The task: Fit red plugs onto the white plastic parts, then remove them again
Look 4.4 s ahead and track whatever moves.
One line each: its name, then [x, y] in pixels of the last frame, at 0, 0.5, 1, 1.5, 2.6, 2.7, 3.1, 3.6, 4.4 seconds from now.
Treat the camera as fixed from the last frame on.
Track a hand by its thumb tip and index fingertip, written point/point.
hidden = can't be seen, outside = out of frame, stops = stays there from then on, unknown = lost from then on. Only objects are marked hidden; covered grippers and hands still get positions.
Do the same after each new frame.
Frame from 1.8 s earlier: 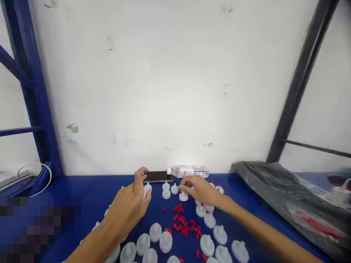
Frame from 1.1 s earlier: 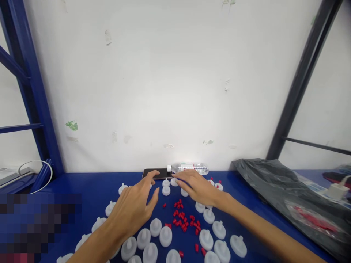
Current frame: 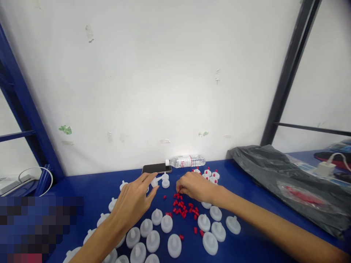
white plastic part with stem: [155, 182] [157, 184] [160, 185] [162, 186] [185, 167] [187, 169] [184, 176] hidden hidden
white plastic part with stem: [166, 183] [166, 183] [166, 183] [166, 183] [166, 183] [166, 183] [166, 183] [165, 184] [158, 184]
small red plug: [178, 193] [170, 178] [168, 182] [167, 184] hidden hidden hidden hidden hidden
left hand: [155, 183]/[158, 173] [158, 186]/[160, 176] [162, 190]/[163, 178] [166, 189]/[166, 177] [153, 181]/[158, 175] [154, 182]/[158, 176] [154, 184]/[158, 182] [153, 184]/[159, 167] [160, 184]/[157, 169]
right hand: [183, 191]/[178, 195] [170, 179]/[172, 176] [169, 184]/[171, 179] [167, 180]/[155, 182] [180, 162]/[180, 167] [181, 164]/[182, 168] [182, 167]/[180, 170] [168, 191]/[161, 181] [168, 181]/[155, 182]

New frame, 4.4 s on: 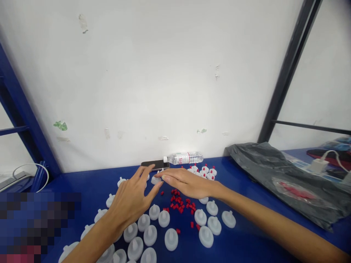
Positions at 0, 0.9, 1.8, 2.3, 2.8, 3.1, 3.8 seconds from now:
white plastic part with stem: [156, 180] [154, 182] [157, 187] [158, 184] [163, 187] [171, 168] [186, 188]
small red plug: hidden [178, 192] [166, 186] hidden hidden hidden [186, 184]
left hand: [158, 180]/[155, 166] [157, 185]/[156, 174] [160, 190]/[160, 183] [166, 190]/[162, 177] [166, 188]/[165, 179] [154, 177]/[156, 166] [150, 177]/[154, 164]
right hand: [166, 177]/[153, 178] [184, 190]/[180, 195] [167, 188]/[168, 184] [163, 181]/[160, 170] [161, 188]/[154, 177] [167, 168]/[167, 173] [185, 180]/[184, 183]

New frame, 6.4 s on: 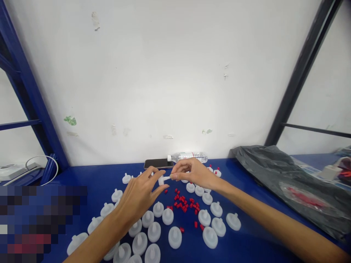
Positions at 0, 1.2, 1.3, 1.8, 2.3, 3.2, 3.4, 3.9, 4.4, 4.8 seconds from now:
white plastic part with stem: [162, 180] [178, 169] [178, 169] [179, 170] [179, 163] [178, 179] stops
white plastic part with stem: [159, 209] [159, 209] [159, 209] [159, 209] [159, 209] [158, 203] [160, 200] [159, 195] stops
left hand: [166, 184]/[164, 172] [157, 175]/[161, 174] [157, 175]/[160, 175] [157, 179]/[162, 179] [158, 181]/[161, 184] [157, 194]/[153, 202] [162, 195]/[158, 196] [158, 198]/[160, 195] [159, 194]/[161, 191] [156, 197]/[160, 192]
right hand: [171, 180]/[172, 177] [176, 169]/[169, 168] [176, 170]/[170, 167] [175, 178]/[172, 172] [176, 164]/[173, 162] [174, 180]/[175, 180] [176, 183]/[176, 181] [177, 191]/[176, 191] stops

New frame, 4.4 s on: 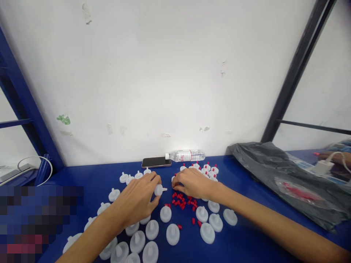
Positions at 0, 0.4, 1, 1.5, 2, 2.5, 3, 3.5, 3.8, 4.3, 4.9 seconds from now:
white plastic part with stem: [159, 190] [158, 191] [160, 182] [162, 178] [168, 181] [175, 159] [184, 159] [190, 172] [190, 174] hidden hidden
white plastic part with stem: [166, 213] [166, 213] [166, 213] [166, 213] [166, 213] [166, 213] [167, 213] [163, 205] [162, 204] [162, 203] [162, 189]
small red plug: hidden [173, 188] [168, 179] [171, 177] hidden hidden hidden hidden hidden hidden hidden
left hand: [157, 192]/[159, 189] [154, 195]/[158, 190] [159, 185]/[157, 183] [164, 184]/[163, 174] [168, 186]/[168, 174] [159, 175]/[162, 164] [170, 205]/[164, 210] [165, 200]/[162, 206] [163, 198]/[162, 203] [163, 204]/[163, 201] [162, 190]/[164, 186]
right hand: [177, 188]/[175, 190] [176, 188]/[175, 190] [167, 179]/[169, 180] [171, 179]/[169, 175] [173, 186]/[162, 181] [174, 161]/[173, 153] [187, 156]/[192, 163] [191, 167]/[196, 170] [187, 170]/[192, 169] [178, 188]/[179, 188] [177, 185]/[176, 184]

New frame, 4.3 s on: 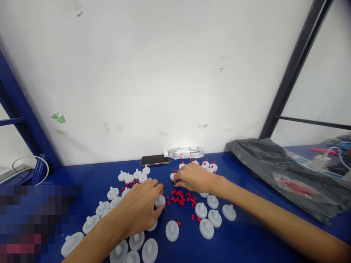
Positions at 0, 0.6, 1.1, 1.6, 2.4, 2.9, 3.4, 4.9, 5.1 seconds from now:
white plastic part with stem: [160, 201] [161, 186] [160, 182] [160, 177] [166, 178] [165, 179] [179, 181] hidden hidden
white plastic part with stem: [138, 174] [138, 174] [138, 174] [138, 174] hidden hidden hidden [153, 184] [153, 184]
small red plug: hidden [173, 179] [166, 176] [165, 172] hidden hidden hidden hidden hidden
left hand: [161, 201]/[162, 199] [160, 188]/[162, 184] [162, 184]/[160, 183] [163, 180]/[161, 172] [169, 182]/[169, 169] [166, 183]/[163, 170] [139, 179]/[141, 181] [151, 186]/[154, 185] [152, 186]/[156, 181]
right hand: [177, 186]/[177, 185] [175, 182]/[174, 182] [166, 181]/[167, 177] [165, 173]/[165, 174] [164, 182]/[159, 173] [166, 176]/[166, 176] [177, 176]/[178, 177] [169, 189]/[166, 191] [170, 188]/[171, 193]

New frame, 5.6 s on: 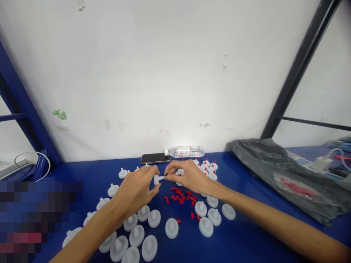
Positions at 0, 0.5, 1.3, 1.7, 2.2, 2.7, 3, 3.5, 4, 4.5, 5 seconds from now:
white plastic part with stem: [157, 179] [164, 177] [165, 174] [203, 169] [205, 179] [205, 179] [205, 179] hidden hidden hidden hidden
white plastic part with stem: hidden hidden hidden hidden hidden [153, 178] [153, 181] [155, 182] [159, 175] [163, 180] [160, 179]
small red plug: [165, 178] hidden hidden hidden [205, 174] [205, 175] hidden hidden hidden hidden hidden
small red plug: hidden hidden hidden hidden hidden hidden hidden [188, 192] [185, 182] [180, 180] [174, 177]
left hand: [156, 182]/[157, 175] [166, 181]/[166, 172] [167, 180]/[168, 166] [148, 176]/[150, 165] [151, 177]/[156, 166] [153, 182]/[156, 169] [153, 182]/[156, 172] [156, 184]/[156, 180] [160, 179]/[163, 167] [164, 184]/[166, 173] [162, 182]/[163, 170]
right hand: [165, 178]/[164, 176] [170, 181]/[158, 171] [166, 175]/[161, 168] [193, 169]/[200, 173] [207, 173]/[213, 173] [222, 181]/[218, 183] [212, 180]/[209, 178] [193, 193]/[195, 194] [189, 182]/[190, 185] [183, 182]/[186, 183] [176, 179]/[176, 178]

